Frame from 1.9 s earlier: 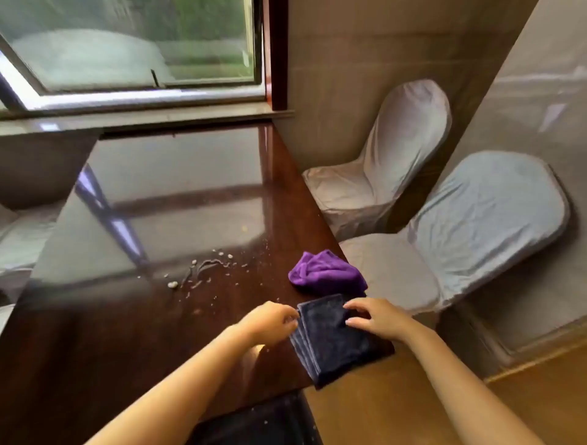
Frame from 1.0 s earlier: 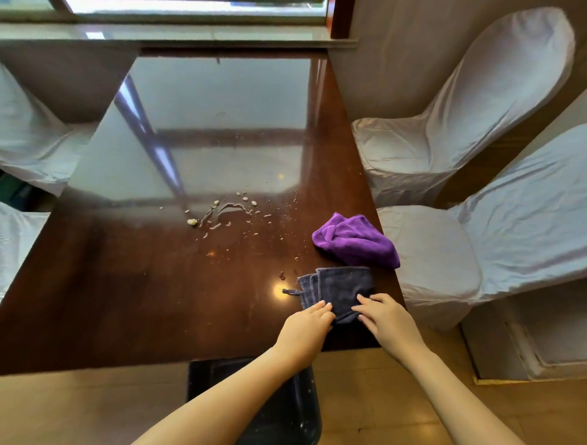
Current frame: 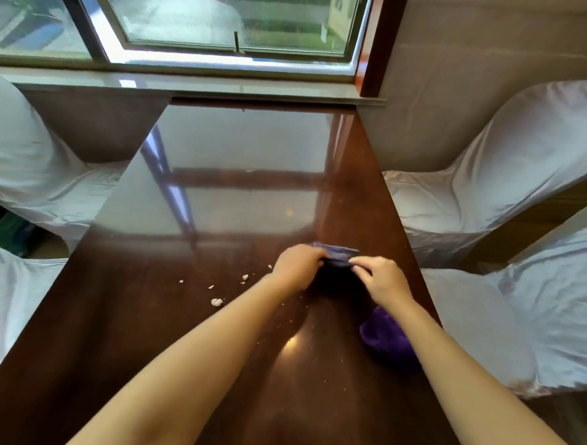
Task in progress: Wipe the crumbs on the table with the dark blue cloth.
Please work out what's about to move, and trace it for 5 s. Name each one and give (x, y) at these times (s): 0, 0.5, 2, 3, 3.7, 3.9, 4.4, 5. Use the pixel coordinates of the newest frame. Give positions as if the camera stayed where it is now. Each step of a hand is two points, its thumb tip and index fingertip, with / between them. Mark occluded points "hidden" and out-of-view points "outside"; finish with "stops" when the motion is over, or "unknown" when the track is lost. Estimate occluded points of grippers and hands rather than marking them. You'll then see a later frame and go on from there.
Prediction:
dark blue cloth: (338, 262) (327, 281) (212, 267) (258, 355) (252, 412) (246, 440) outside outside
left hand: (319, 258)/(325, 254) (293, 302)/(293, 277) (140, 287)/(128, 268) (158, 359)/(148, 332) (155, 378)/(140, 352) (155, 379)/(141, 352) (163, 410)/(152, 375) (166, 412)/(155, 377)
right hand: (354, 266)/(351, 261) (334, 280)/(339, 263) (192, 268)/(196, 242) (241, 367)/(229, 333) (224, 425)/(219, 376) outside/(211, 402) outside outside

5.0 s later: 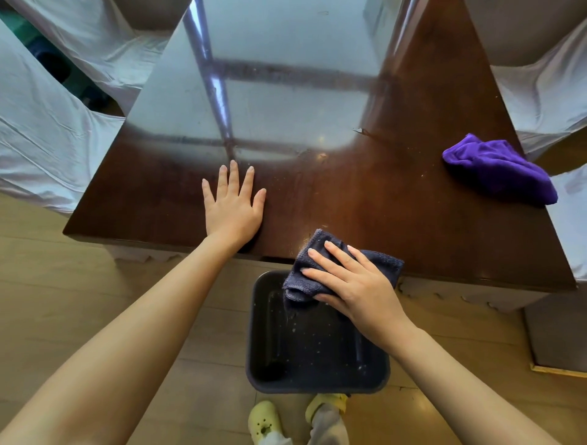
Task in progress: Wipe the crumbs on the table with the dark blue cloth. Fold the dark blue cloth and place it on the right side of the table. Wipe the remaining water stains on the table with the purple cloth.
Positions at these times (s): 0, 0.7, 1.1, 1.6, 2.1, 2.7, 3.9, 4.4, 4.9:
dark blue cloth: (338, 272) (319, 292) (356, 282) (345, 262) (337, 265) (370, 276) (490, 236) (495, 230) (495, 230)
purple cloth: (499, 169) (499, 169) (499, 169) (499, 169) (499, 169) (499, 169) (499, 169) (446, 166) (364, 147)
left hand: (261, 190)/(248, 167) (268, 194)/(256, 166) (330, 265)/(354, 238) (341, 240)/(351, 242) (318, 247)/(324, 250) (341, 267)/(350, 262) (503, 218)/(482, 202) (236, 147)/(221, 125) (243, 138)/(227, 117)
right hand: (316, 293)/(307, 265) (322, 294)/(312, 266) (354, 260)/(340, 246) (376, 270)/(370, 258) (380, 274)/(372, 256) (415, 280)/(402, 268) (537, 181)/(526, 172) (437, 162)/(429, 139) (343, 142)/(347, 118)

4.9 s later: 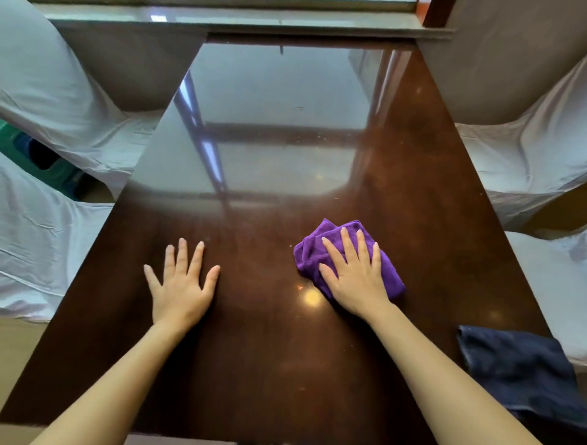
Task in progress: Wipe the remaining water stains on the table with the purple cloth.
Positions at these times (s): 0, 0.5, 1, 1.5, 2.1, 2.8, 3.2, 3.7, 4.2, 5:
purple cloth: (347, 261) (300, 230) (308, 192) (317, 288) (269, 216) (248, 271) (347, 315) (380, 394) (343, 380) (243, 391)
left hand: (214, 268)/(198, 242) (214, 267)/(194, 240) (213, 270)/(194, 240) (216, 269)/(197, 242) (197, 286)/(177, 256) (213, 329)/(189, 306) (239, 365)/(203, 330) (233, 361)/(199, 329) (224, 364)/(203, 326) (174, 363)/(172, 324)
right hand: (322, 265)/(326, 235) (277, 229)/(283, 206) (290, 186)/(296, 171) (301, 302)/(300, 266) (240, 216)/(252, 192) (226, 283)/(220, 253) (324, 326)/(318, 291) (343, 397)/(353, 352) (300, 378)/(325, 337) (200, 411)/(218, 361)

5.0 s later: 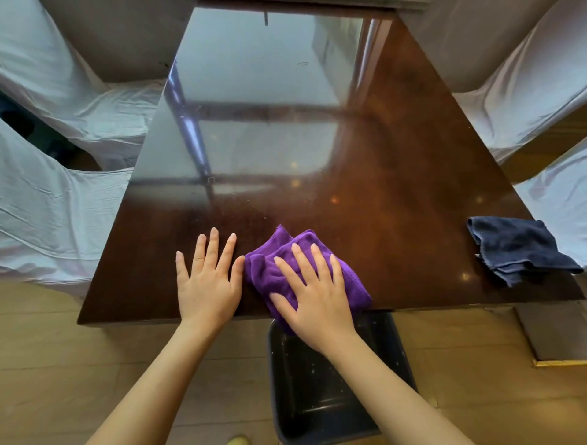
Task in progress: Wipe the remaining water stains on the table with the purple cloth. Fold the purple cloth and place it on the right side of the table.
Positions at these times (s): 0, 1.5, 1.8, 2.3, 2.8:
purple cloth: (305, 275) (436, 300) (494, 225) (489, 182) (480, 170)
left hand: (240, 259)/(229, 232) (409, 324)/(421, 299) (460, 226)/(475, 205) (476, 174)/(479, 163) (461, 182)/(454, 162)
right hand: (273, 290)/(279, 255) (468, 291)/(449, 272) (523, 226)/(510, 199) (512, 184)/(505, 161) (493, 180)/(494, 154)

